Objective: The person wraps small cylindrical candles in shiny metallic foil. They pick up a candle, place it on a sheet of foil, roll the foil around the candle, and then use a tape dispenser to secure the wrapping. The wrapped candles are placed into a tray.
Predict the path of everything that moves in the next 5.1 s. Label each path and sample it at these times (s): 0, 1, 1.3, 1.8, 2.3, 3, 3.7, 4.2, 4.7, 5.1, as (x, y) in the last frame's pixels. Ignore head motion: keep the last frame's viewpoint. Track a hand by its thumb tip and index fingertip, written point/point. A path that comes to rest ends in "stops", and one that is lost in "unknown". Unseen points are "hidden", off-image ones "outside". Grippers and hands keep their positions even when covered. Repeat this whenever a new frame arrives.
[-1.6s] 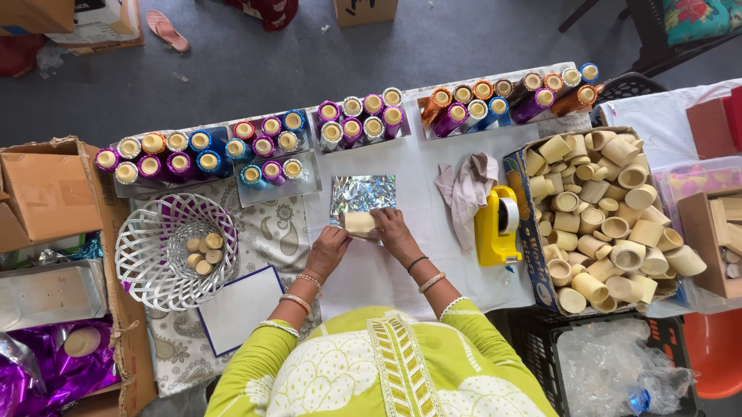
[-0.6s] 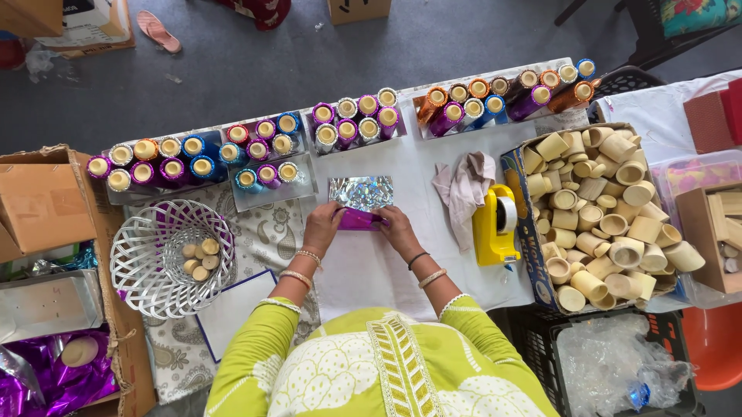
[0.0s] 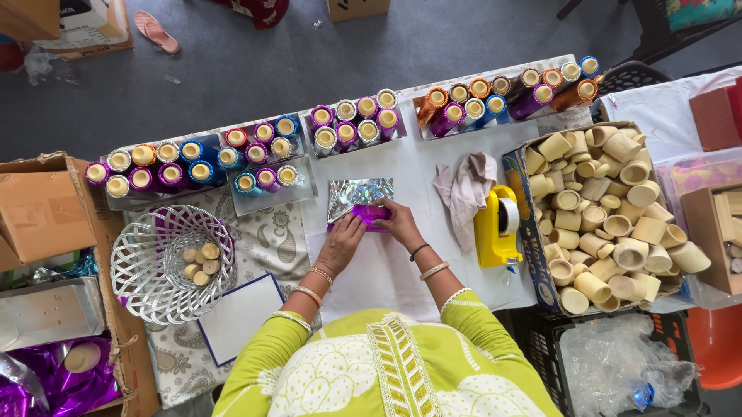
left hand: (355, 236)/(363, 222) (351, 230)/(362, 214) (352, 232)/(362, 215) (348, 232)/(358, 213) (348, 231)/(351, 208) (349, 231)/(351, 207) (348, 230)/(350, 206) (349, 234)/(352, 212) (351, 236)/(356, 218) (348, 238)/(356, 217)
right hand: (374, 222)/(373, 203) (377, 216)/(375, 200) (379, 213)/(379, 201) (423, 219)/(422, 213) (516, 245)/(518, 242) (503, 243)/(508, 242) (501, 255)/(510, 256) (497, 265)/(498, 266) (427, 250)/(432, 249) (374, 212)/(380, 208)

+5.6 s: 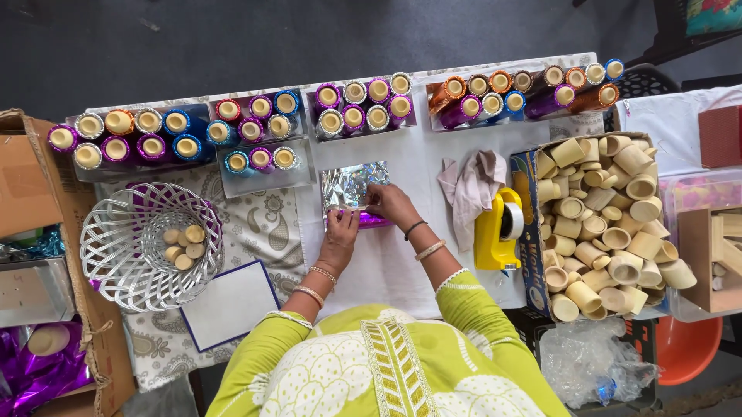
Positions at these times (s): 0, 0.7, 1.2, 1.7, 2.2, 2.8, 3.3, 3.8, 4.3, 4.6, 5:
left hand: (346, 232)/(356, 210) (350, 231)/(357, 210) (354, 229)/(358, 209) (340, 186)/(353, 172) (356, 174)/(356, 174) (362, 188)/(361, 191) (359, 207)/(362, 203) (336, 189)/(339, 189) (338, 204)/(342, 200) (340, 203)/(347, 198) (340, 204)/(348, 199)
right hand: (369, 207)/(371, 200) (373, 208)/(369, 200) (378, 232)/(374, 203) (378, 223)/(369, 201) (375, 215)/(368, 197) (377, 204)/(374, 189) (375, 202)/(372, 176) (376, 203)/(368, 189) (371, 200)/(367, 192) (376, 196)/(373, 194) (381, 206)/(374, 200)

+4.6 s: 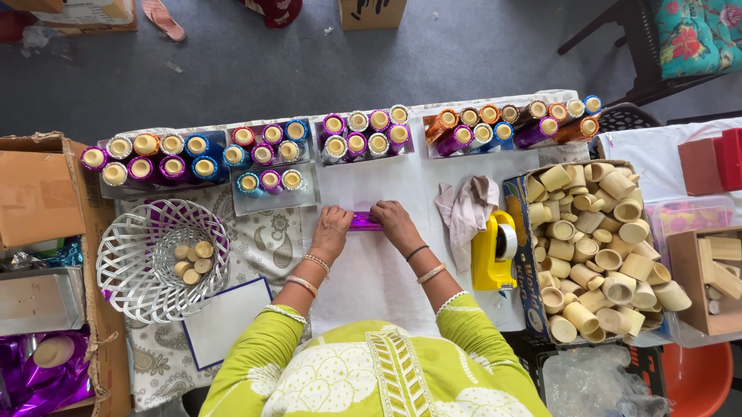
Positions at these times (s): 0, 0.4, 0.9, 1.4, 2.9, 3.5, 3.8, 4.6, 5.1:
purple and silver foil wrapper: (357, 221) (359, 220) (360, 217) (358, 212) (358, 212) (357, 208) stops
right hand: (377, 217)/(374, 215) (382, 226)/(375, 220) (383, 225)/(378, 219) (384, 216)/(376, 212) (477, 243)/(481, 241) (519, 276)/(521, 279) (513, 273)/(516, 270) (505, 263)/(505, 265) (505, 271)/(509, 272)

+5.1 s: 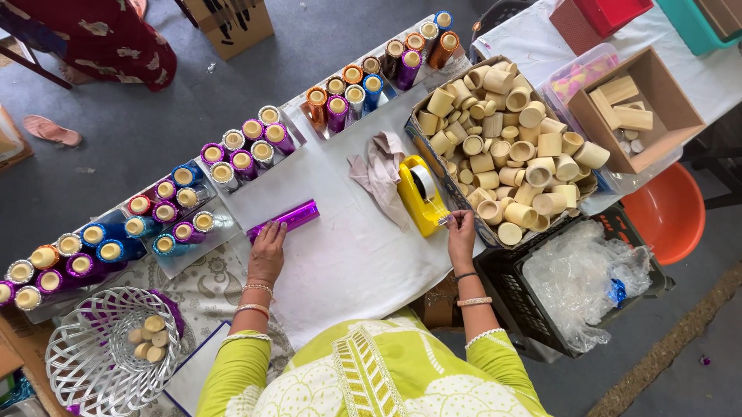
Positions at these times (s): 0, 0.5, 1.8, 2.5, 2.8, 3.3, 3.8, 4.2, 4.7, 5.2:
right hand: (449, 215)/(453, 214) (459, 227)/(462, 225) (461, 230)/(462, 231) (441, 253)/(443, 252) (368, 243)/(370, 243) (299, 219)/(301, 217) (295, 220)/(298, 217) (303, 217)/(308, 209) (298, 225)/(302, 215) (309, 225)/(305, 211)

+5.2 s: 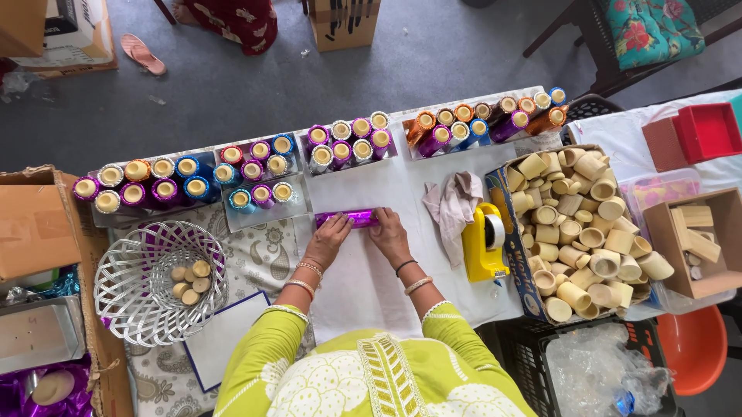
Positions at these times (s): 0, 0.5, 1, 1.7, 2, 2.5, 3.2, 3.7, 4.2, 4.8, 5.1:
purple and silver foil wrapper: (350, 219) (349, 218) (350, 221) (364, 226) (362, 220) stops
left hand: (340, 232)/(350, 219) (337, 230)/(351, 212) (353, 234)/(358, 210) (358, 233)/(355, 211) (358, 222)/(355, 208) (360, 214)/(355, 208) (359, 215)/(354, 210) (357, 215)/(356, 207) (359, 219)/(356, 207) (365, 219)/(367, 210) (365, 220)/(365, 206)
right hand: (369, 227)/(372, 213) (399, 228)/(402, 217) (392, 253)/(398, 246) (368, 233)/(368, 211) (365, 229)/(365, 206) (369, 223)/(370, 205) (371, 220)/(368, 203) stops

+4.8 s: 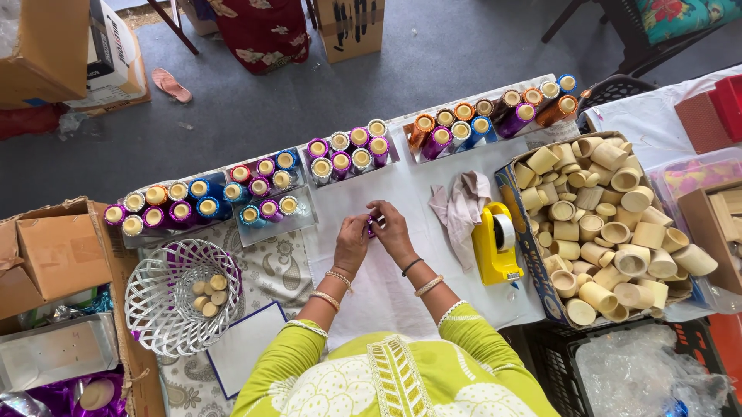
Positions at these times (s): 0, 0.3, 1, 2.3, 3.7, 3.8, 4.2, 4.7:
right hand: (372, 222)/(369, 206) (373, 222)/(369, 206) (373, 223)/(365, 214) (384, 239)/(370, 221) (519, 260)/(521, 257) (517, 259)/(518, 257) (511, 256)/(515, 254) (511, 265)/(517, 262)

